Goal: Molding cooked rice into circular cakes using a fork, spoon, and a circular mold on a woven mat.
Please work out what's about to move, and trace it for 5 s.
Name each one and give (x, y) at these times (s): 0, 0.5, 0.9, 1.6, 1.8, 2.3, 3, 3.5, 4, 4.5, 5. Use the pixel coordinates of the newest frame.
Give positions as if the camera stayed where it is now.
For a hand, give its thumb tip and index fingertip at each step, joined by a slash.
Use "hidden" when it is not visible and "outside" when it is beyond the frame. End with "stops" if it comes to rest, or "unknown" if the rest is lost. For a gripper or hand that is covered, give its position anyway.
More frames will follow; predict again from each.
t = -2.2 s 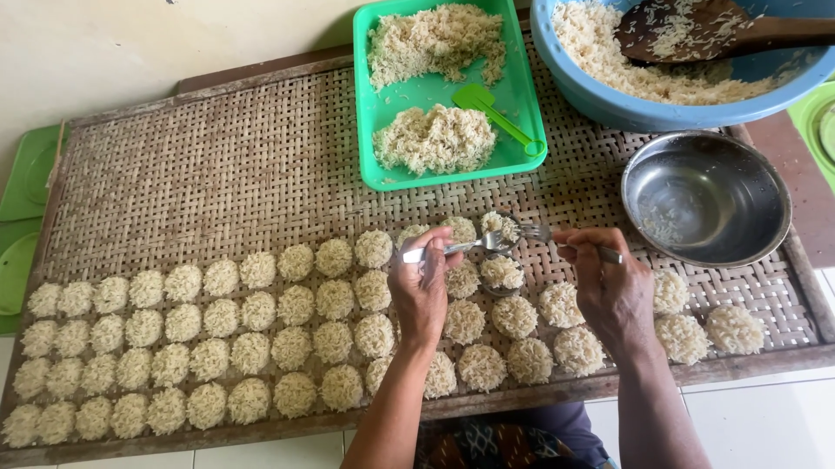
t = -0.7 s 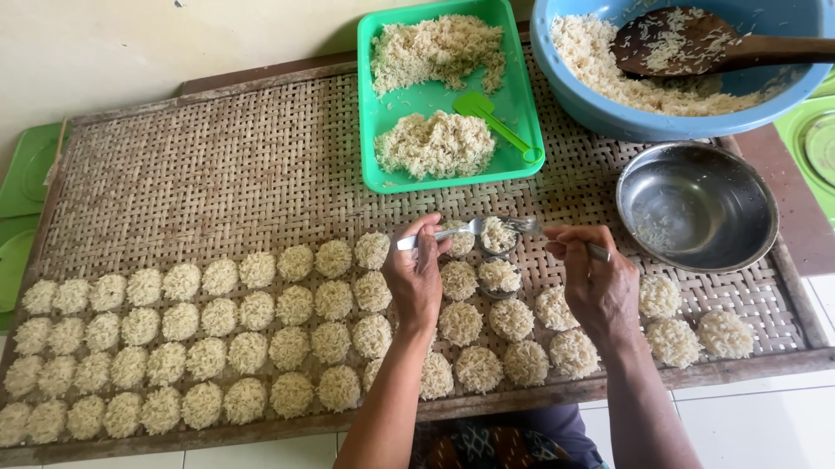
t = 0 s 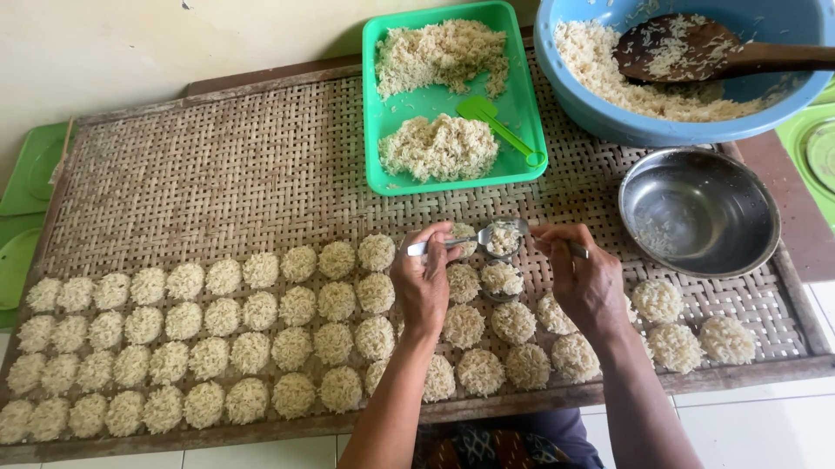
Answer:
metal spoon: (451, 242) (452, 237) (456, 241) (448, 238) (453, 240) (459, 242) (468, 251) (444, 251) (444, 257) (451, 260) (452, 259)
metal fork: (548, 238) (547, 239) (553, 239) (550, 240) (561, 243) (561, 247) (593, 257) (565, 248) stops
left hand: (439, 234)/(447, 222) (441, 230)/(447, 217) (449, 233)/(457, 220) (438, 234)/(444, 220) (441, 234)/(448, 220) (448, 236)/(455, 221) (460, 244)/(467, 231) (427, 250)/(432, 234) (430, 250)/(436, 238) (438, 251)/(444, 240) (440, 250)/(447, 241)
right hand: (559, 237)/(545, 239) (567, 239)/(553, 241) (572, 241)/(558, 245) (561, 241)/(549, 246) (577, 245)/(563, 248) (581, 248)/(567, 252) (615, 260)/(603, 256) (600, 246)/(592, 238) (585, 250)/(575, 253) (580, 248)/(570, 250) (590, 242)/(578, 244)

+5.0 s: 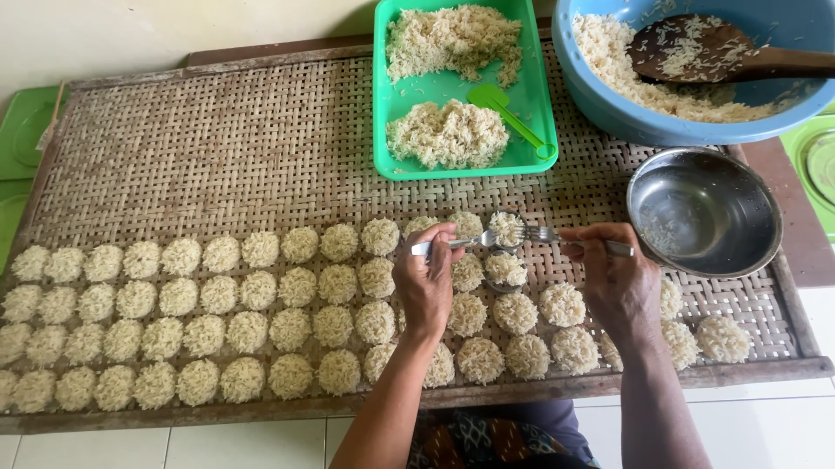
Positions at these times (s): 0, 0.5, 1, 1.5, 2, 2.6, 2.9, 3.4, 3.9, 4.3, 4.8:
metal spoon: (457, 244) (457, 242) (458, 245) (461, 244) (456, 227) (459, 229) (461, 223) (460, 227) (462, 225) (464, 224) (449, 229)
metal fork: (574, 241) (568, 244) (563, 243) (570, 240) (560, 227) (555, 230) (544, 232) (541, 234) (545, 234) stops
left hand: (446, 234)/(453, 225) (446, 234)/(453, 222) (448, 236)/(454, 225) (450, 234)/(457, 224) (445, 219)/(451, 209) (450, 220)/(455, 210) (455, 213)/(462, 204) (451, 218)/(460, 209) (452, 219)/(462, 208) (456, 217)/(463, 206) (442, 220)/(448, 208)
right hand: (596, 233)/(583, 235) (583, 237)/(572, 239) (581, 239)/(569, 241) (588, 235)/(576, 236) (577, 224)/(566, 226) (574, 222)/(564, 226) (564, 228)/(555, 235) (557, 231)/(548, 235) (562, 233)/(551, 236) (570, 235)/(562, 237) (565, 229)/(553, 231)

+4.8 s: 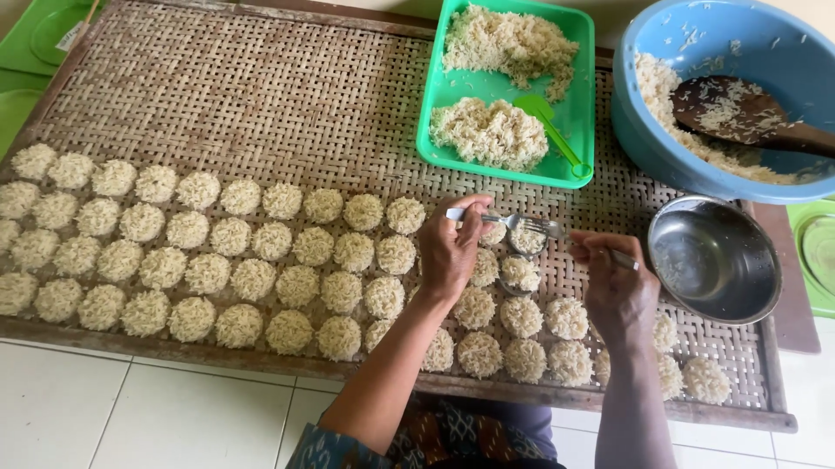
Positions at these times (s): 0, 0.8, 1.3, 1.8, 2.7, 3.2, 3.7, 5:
metal spoon: (484, 218) (495, 221) (501, 223) (495, 222) (478, 218) (474, 217) (473, 219) (494, 222)
metal fork: (582, 242) (589, 248) (593, 249) (597, 246) (586, 228) (584, 229) (582, 238) (604, 239)
left hand: (480, 207)/(488, 198) (490, 212)/(499, 204) (495, 215)/(507, 209) (487, 213)/(496, 206) (468, 206)/(475, 197) (464, 207)/(472, 197) (464, 208)/(472, 199) (488, 213)/(495, 204)
right hand: (598, 242)/(586, 241) (614, 246)/(600, 250) (613, 248)/(601, 249) (612, 247)/(603, 246) (601, 224)/(592, 227) (605, 228)/(594, 231) (600, 234)/(588, 233) (620, 236)/(607, 237)

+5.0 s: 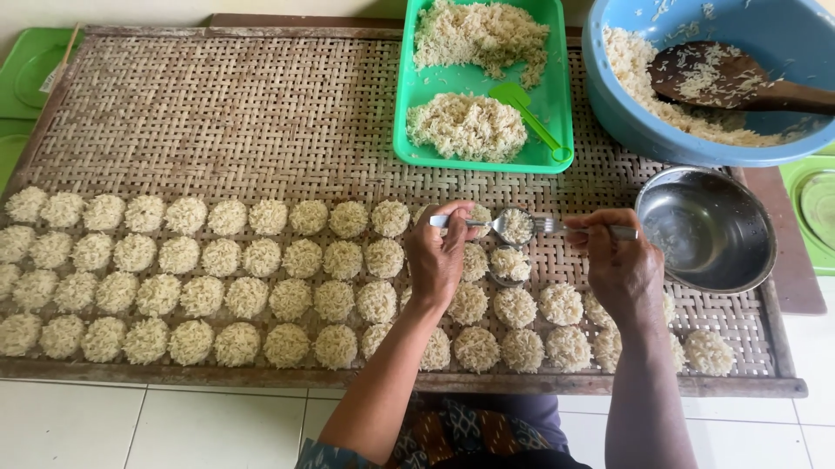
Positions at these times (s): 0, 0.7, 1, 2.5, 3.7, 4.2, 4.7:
metal spoon: (470, 223) (456, 251) (469, 275) (467, 272) (474, 262) (458, 256) (459, 258)
metal fork: (579, 228) (611, 266) (588, 276) (587, 285) (573, 284) (591, 277) (576, 280)
left hand: (463, 214)/(470, 205) (448, 242)/(453, 233) (461, 270)/(469, 260) (456, 261)/(465, 253) (462, 255)/(471, 244) (443, 251)/(452, 238) (447, 250)/(455, 240)
right hand: (594, 223)/(581, 225) (631, 256)/(637, 247) (608, 268)/(610, 257) (608, 284)/(594, 284) (588, 292)/(579, 290) (605, 285)/(597, 282) (588, 285)/(579, 283)

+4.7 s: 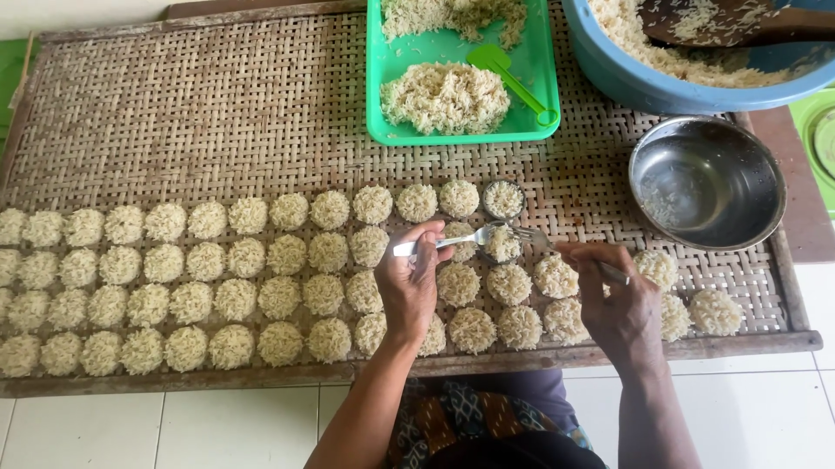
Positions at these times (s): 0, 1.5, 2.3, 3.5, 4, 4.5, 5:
metal fork: (571, 253) (571, 248) (553, 239) (562, 242) (564, 242) (563, 239) (557, 242)
left hand: (431, 234)/(438, 222) (439, 229)/(448, 217) (420, 232)/(428, 220) (432, 229)/(441, 216) (415, 241)/(423, 226) (424, 236)/(431, 223) (425, 233)/(434, 222)
right hand: (585, 257)/(574, 255) (593, 255)/(582, 254) (566, 244)/(558, 246) (577, 246)/(568, 247) (580, 245)/(570, 247) (581, 241)/(572, 245) (572, 246)/(562, 246)

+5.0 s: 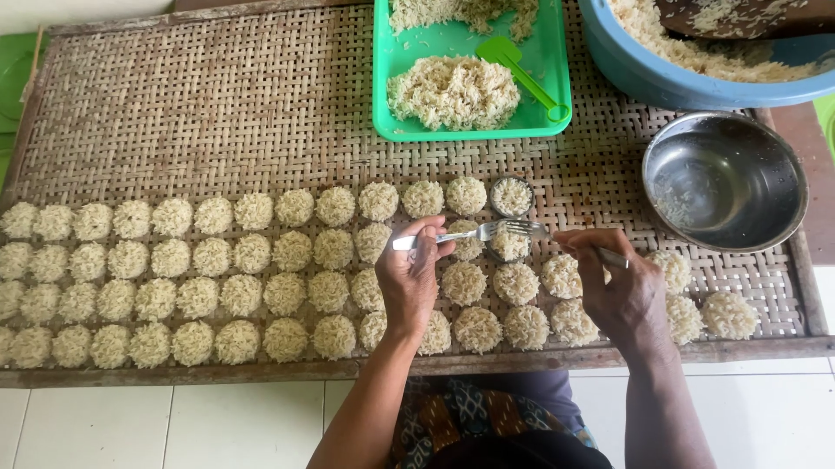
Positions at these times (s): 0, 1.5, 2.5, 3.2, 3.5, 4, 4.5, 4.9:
metal spoon: (446, 237) (443, 243) (442, 246) (440, 247) (447, 252) (457, 254) (467, 254) (465, 254)
metal fork: (566, 241) (577, 233) (579, 245) (588, 241) (574, 257) (594, 258) (580, 266) (587, 253)
left hand: (432, 230)/(441, 219) (429, 237)/(436, 224) (427, 240)/(436, 229) (426, 241)/(435, 230) (435, 247)/(443, 236) (446, 248)/(452, 238) (457, 247)/(466, 237) (452, 247)/(459, 237)
right hand: (581, 244)/(571, 245) (599, 236)/(586, 236) (595, 244)/(594, 241) (604, 237)/(601, 234) (595, 256)/(592, 252) (612, 256)/(604, 254) (596, 265)/(584, 264) (603, 252)/(598, 249)

